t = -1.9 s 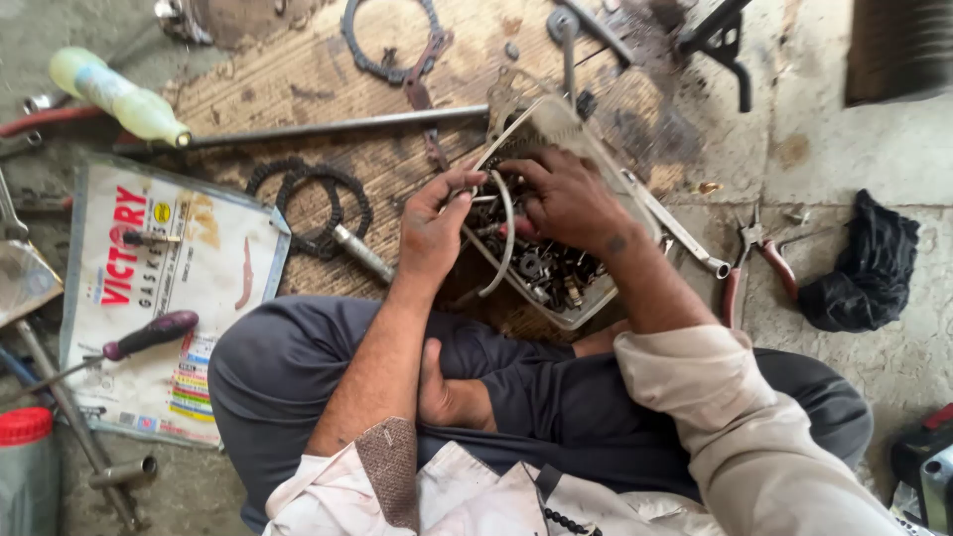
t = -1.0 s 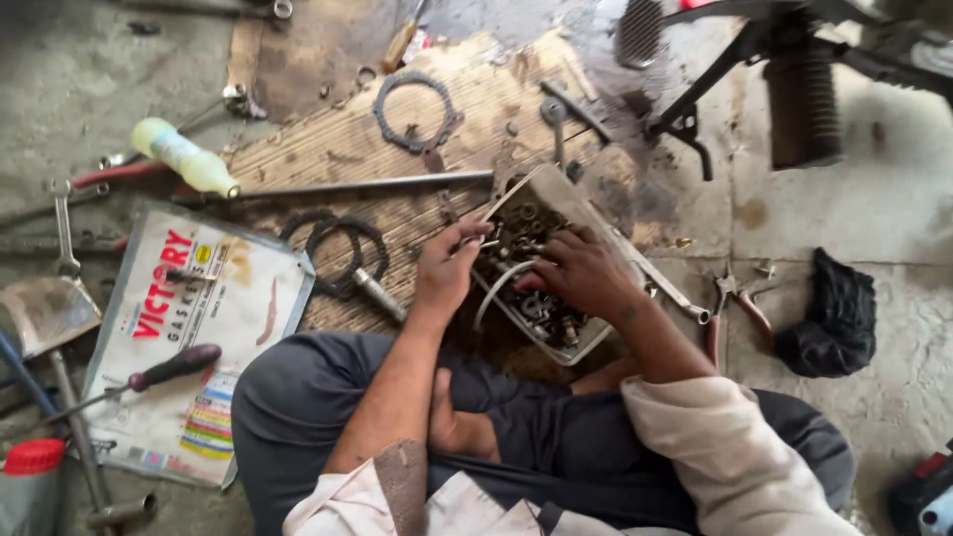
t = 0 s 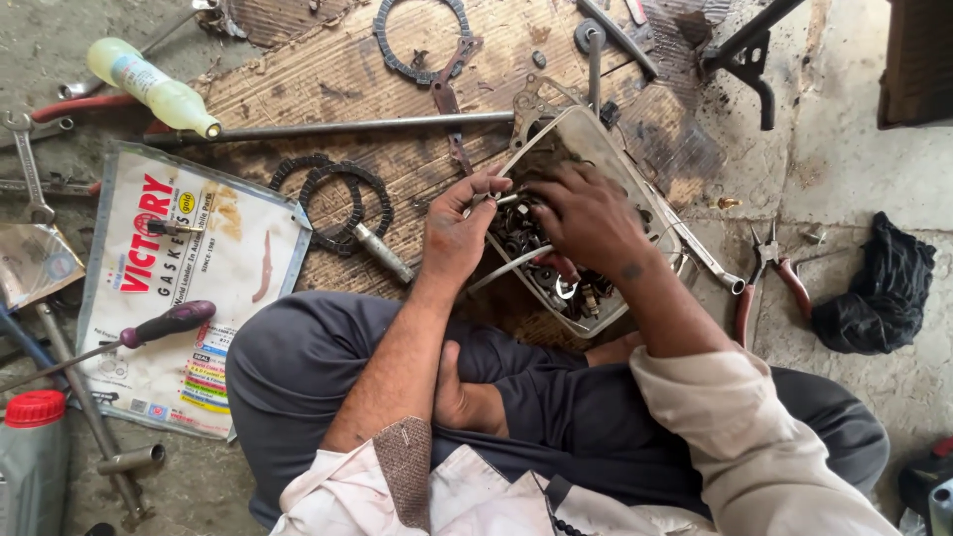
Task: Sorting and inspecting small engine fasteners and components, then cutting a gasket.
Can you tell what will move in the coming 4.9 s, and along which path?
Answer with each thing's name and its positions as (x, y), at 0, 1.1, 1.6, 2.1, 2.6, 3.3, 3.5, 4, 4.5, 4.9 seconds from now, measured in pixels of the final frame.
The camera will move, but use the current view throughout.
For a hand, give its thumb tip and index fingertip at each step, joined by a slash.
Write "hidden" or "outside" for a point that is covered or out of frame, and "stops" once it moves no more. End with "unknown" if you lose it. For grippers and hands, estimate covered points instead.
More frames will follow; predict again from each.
dark round washer: hidden (569, 188) (579, 195) (595, 211) hidden hidden hidden hidden hidden hidden
right hand: (531, 210)/(522, 182) (586, 208)/(581, 187) (596, 193)/(585, 178) (620, 211)/(598, 214) (609, 200)/(594, 193) (544, 206)/(547, 192) (553, 200)/(553, 178) (561, 217)/(571, 197) (524, 240)/(527, 227) (546, 229)/(554, 209)

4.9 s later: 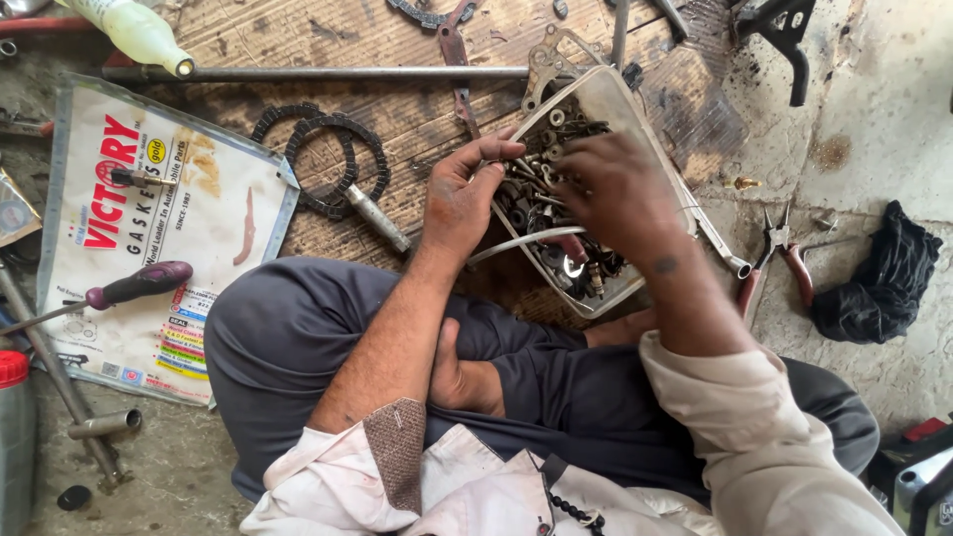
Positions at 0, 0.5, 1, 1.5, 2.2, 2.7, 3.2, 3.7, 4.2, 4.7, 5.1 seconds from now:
right hand: (559, 192)/(569, 170) (523, 236)/(518, 201) (555, 204)/(563, 200) (553, 203)/(546, 145) (525, 212)/(509, 170) (543, 203)/(562, 127) (560, 189)/(575, 127) (554, 186)/(566, 131) (546, 173)/(549, 148) (526, 175)/(541, 162) (530, 167)/(531, 144)

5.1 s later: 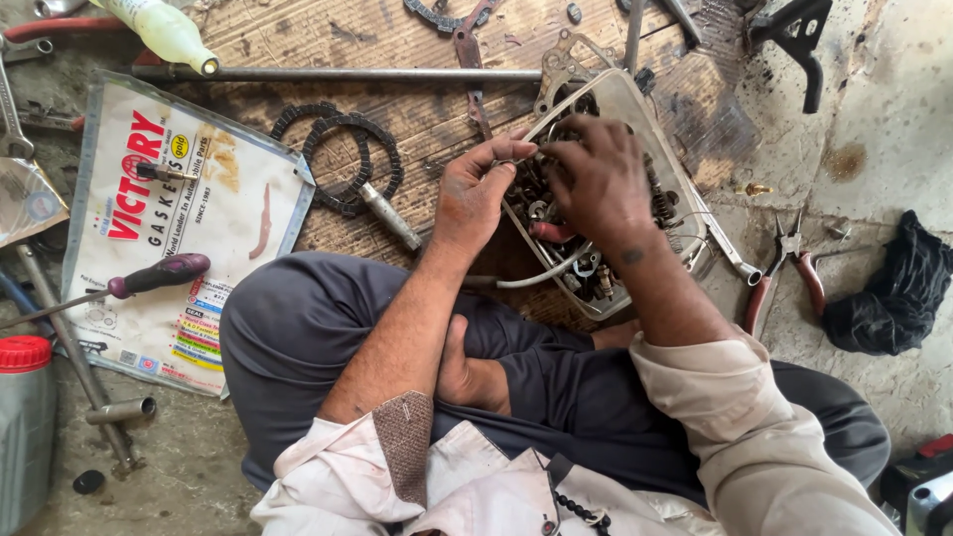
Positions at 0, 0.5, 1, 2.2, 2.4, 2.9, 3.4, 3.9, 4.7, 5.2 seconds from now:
clear plastic tub of fasteners: (602, 194) (602, 194) (600, 202) (658, 354) (658, 354) (658, 354) (619, 294) (620, 270) (649, 304) (649, 304)
small flat metal plate with holes: hidden hidden hidden outside (680, 512) (623, 404) (627, 395) (632, 391) (634, 395) (629, 385)
small brass fitting: (755, 189) (755, 189) (755, 189) (755, 189) (755, 189) (755, 189) (755, 189) (755, 189) (755, 189) (793, 226)
left hand: (511, 168)/(533, 153) (510, 170)/(531, 155) (526, 163)/(533, 128) outside (667, 524)/(673, 498) (617, 414)/(621, 383) (619, 409)/(622, 376) (620, 411)/(623, 384) (625, 414)/(625, 378) (619, 401)/(620, 369)
right hand: (547, 175)/(549, 152) (534, 185)/(539, 171) (582, 189)/(588, 185) outside (703, 529)/(690, 512) (662, 384)/(657, 363) (607, 334)/(607, 323) (586, 315)/(593, 311) (735, 251)/(786, 225) (780, 235)/(794, 227)

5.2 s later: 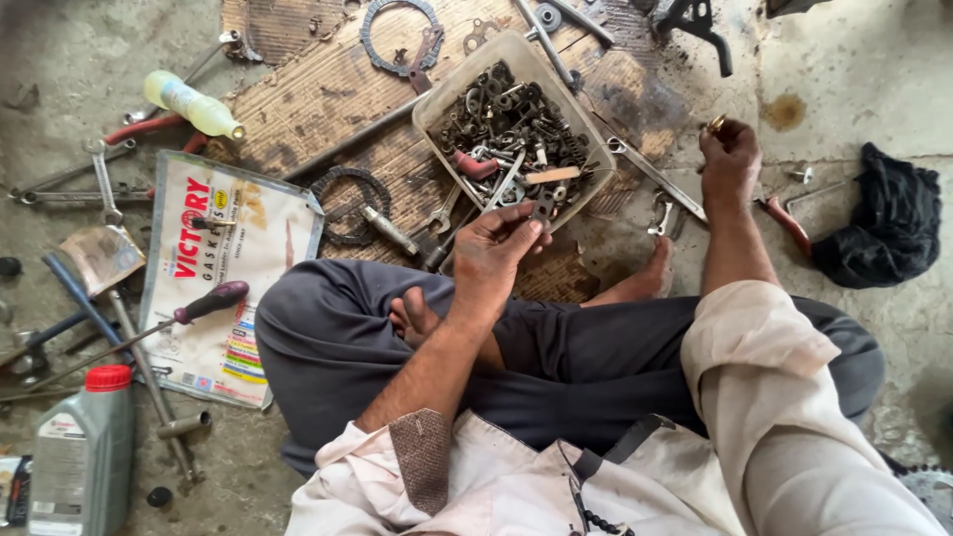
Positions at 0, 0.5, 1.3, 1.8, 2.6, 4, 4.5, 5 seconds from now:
small flat metal plate with holes: (541, 213) (540, 211) (581, 236) (585, 240) (578, 247) (526, 214) (505, 217) (525, 203)
small brass fitting: (715, 125) (613, 214) (591, 226) (597, 232) (580, 241) (575, 228) (738, 134) (717, 148)
left hand: (533, 223)/(534, 206) (540, 221)/(536, 210) (586, 248)/(583, 243) (597, 265)/(566, 218) (581, 257)/(561, 217) (531, 229)/(510, 195) (503, 225)/(498, 212) (520, 212)/(518, 205)
right hand: (701, 132)/(711, 123) (625, 235)/(620, 211) (590, 252)/(599, 234) (590, 251)/(585, 231) (582, 261)/(576, 241) (578, 242)/(577, 226) (722, 138)/(724, 126) (714, 143)/(721, 142)

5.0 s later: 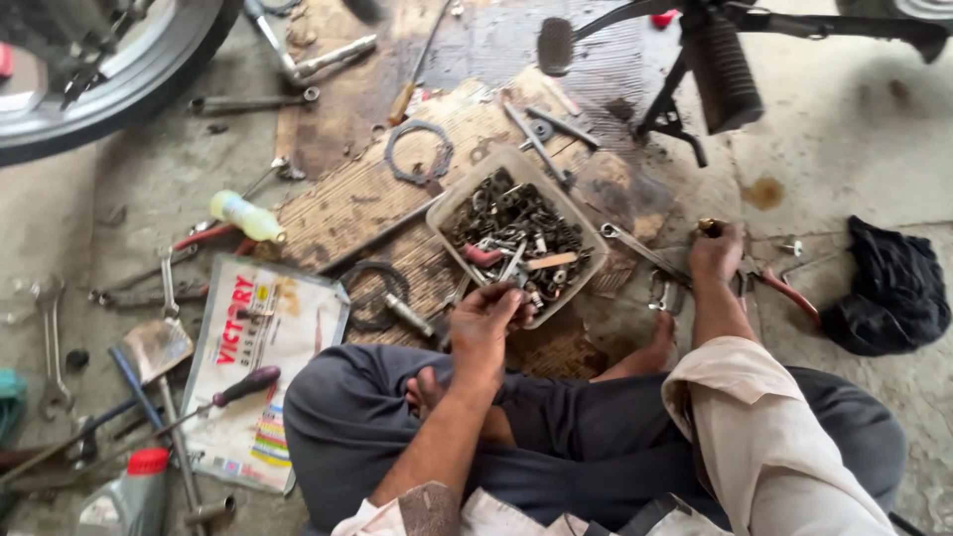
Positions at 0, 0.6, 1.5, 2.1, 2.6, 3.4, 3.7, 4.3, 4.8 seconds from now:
small flat metal plate with holes: (517, 283) (520, 280) (528, 278) (546, 267) (506, 240) (446, 198) (448, 196) hidden hidden
small brass fitting: (706, 226) (710, 218) (702, 205) (694, 191) stops
left hand: (512, 291)/(511, 285) (522, 294)/(517, 275) (527, 292)/(522, 273) (544, 279)/(543, 265) (449, 240)/(452, 234) (452, 213)/(443, 196) (453, 210)/(444, 195) (477, 188)/(476, 166) (477, 184)/(472, 167)
right hand: (703, 222)/(710, 220) (700, 221)/(712, 216) (749, 224)/(767, 205) (757, 243)/(748, 219) (734, 247)/(732, 227) (677, 242)/(674, 231) (680, 242)/(676, 230) (534, 294)/(508, 300) (617, 219)/(575, 223)

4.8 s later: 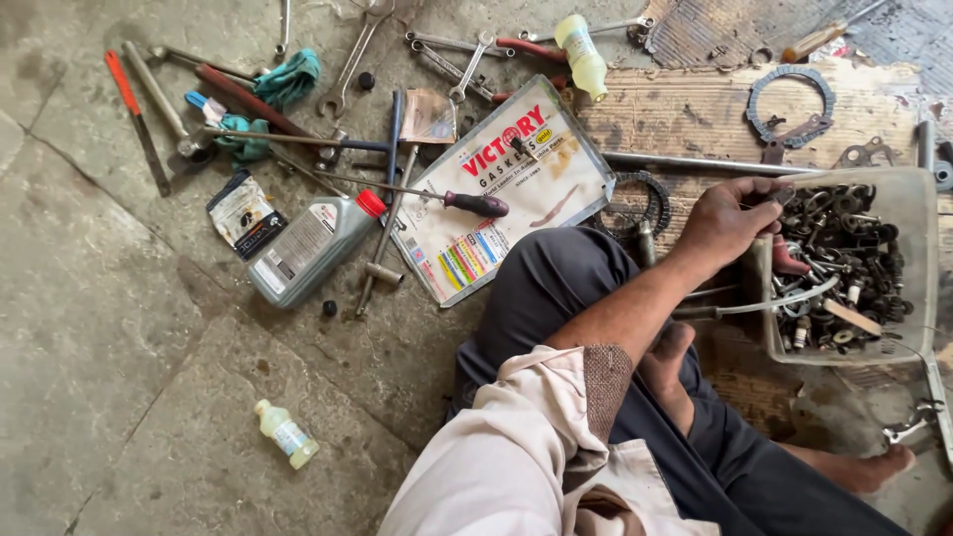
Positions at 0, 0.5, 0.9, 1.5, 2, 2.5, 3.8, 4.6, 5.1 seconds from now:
small flat metal plate with holes: hidden hidden (736, 218) (804, 363) (809, 359) (809, 353) (813, 356) (809, 348) (809, 350)
left hand: (777, 211)/(780, 190) (708, 221)/(715, 203) (730, 231)/(741, 216) (793, 371)/(808, 356) (795, 366)/(804, 355) (799, 355)/(799, 355) (801, 366)/(807, 353) stops
right hand: (843, 340)/(787, 308) outside outside outside (946, 441)/outside (920, 440)/(929, 423) (916, 440)/(926, 422) (886, 445)/(887, 450) (879, 437)/(877, 450)

